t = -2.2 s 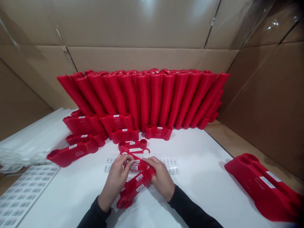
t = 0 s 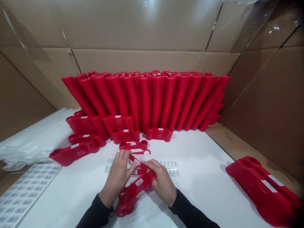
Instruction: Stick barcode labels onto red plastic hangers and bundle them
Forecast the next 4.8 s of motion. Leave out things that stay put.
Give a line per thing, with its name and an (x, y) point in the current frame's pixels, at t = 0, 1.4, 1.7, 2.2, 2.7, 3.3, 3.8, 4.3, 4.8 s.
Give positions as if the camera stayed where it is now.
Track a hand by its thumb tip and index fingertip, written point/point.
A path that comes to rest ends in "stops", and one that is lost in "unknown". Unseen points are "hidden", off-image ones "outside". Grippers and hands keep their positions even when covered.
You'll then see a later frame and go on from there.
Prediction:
bunch of red plastic hangers: (137, 186) (143, 174) (148, 182) (176, 175) (199, 188) (178, 182) (181, 182) stops
narrow barcode label sheet: (143, 167) (143, 167) (143, 167) (143, 167) (137, 171) (145, 178) (144, 176) (140, 176) (143, 173)
left hand: (136, 161)/(133, 156) (125, 157)/(123, 153) (135, 180)/(145, 173) (157, 165)/(161, 162) (171, 166)/(171, 161) (163, 164)/(161, 158) (155, 162)/(154, 160) (150, 167)/(149, 163) (153, 165)/(152, 162)
right hand: (152, 176)/(138, 163) (154, 164)/(148, 154) (157, 162)/(153, 154) (176, 156)/(172, 149) (189, 167)/(185, 164) (176, 165)/(171, 161) (177, 162)/(174, 158) stops

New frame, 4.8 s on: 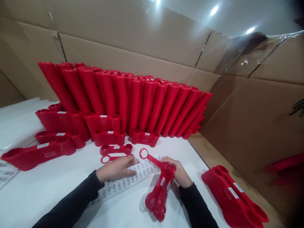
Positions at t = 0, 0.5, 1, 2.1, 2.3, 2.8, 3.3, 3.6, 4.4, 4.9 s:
bunch of red plastic hangers: (161, 188) (159, 192) (164, 187) (169, 184) (171, 181) (173, 179) (171, 180) (169, 181) (140, 200) (142, 190)
narrow barcode label sheet: (123, 181) (120, 178) (130, 167) (128, 167) (132, 166) (135, 162) (137, 158) (130, 160) (87, 183) (87, 183)
white barcode label: hidden hidden hidden hidden hidden hidden hidden hidden (130, 160) (127, 142)
left hand: (135, 172)/(134, 168) (139, 168)/(136, 167) (128, 167)/(126, 163) (121, 164)/(116, 165) (116, 167)/(115, 163) (117, 160)/(115, 160) (111, 156)/(109, 157) (102, 160)/(100, 160) (136, 165)/(134, 167) (128, 143)/(125, 144)
right hand: (161, 168)/(158, 163) (158, 172)/(153, 167) (163, 167)/(160, 162) (169, 164)/(166, 159) (171, 162)/(169, 157) (175, 162)/(172, 156) unknown

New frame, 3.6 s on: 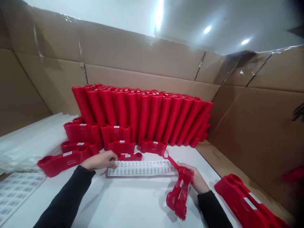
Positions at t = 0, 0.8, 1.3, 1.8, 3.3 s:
bunch of red plastic hangers: (181, 190) (154, 207) (155, 198) (157, 195) (157, 194)
narrow barcode label sheet: (142, 168) (107, 189) stops
white barcode label: hidden (143, 167) (139, 150) (153, 168) (151, 168)
left hand: (118, 167)/(115, 167) (148, 172)/(146, 174) (140, 150)/(137, 152) (154, 164)/(151, 169) (143, 156)/(141, 155)
right hand: (180, 171)/(177, 166) (151, 186)/(145, 179) (158, 179)/(152, 172) (168, 180)/(156, 168) (161, 180)/(154, 169)

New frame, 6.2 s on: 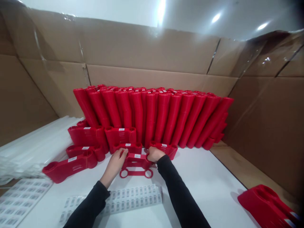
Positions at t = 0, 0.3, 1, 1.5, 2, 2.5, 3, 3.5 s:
single red plastic hanger: (136, 173) (136, 173) (136, 180) (131, 172) (136, 155) stops
left hand: (128, 150)/(128, 154) (127, 151)/(129, 154) (131, 153)/(131, 158) (129, 151)/(129, 156) (121, 148)/(127, 152) (126, 150)/(128, 152) (127, 150)/(129, 151) (128, 153)/(129, 153)

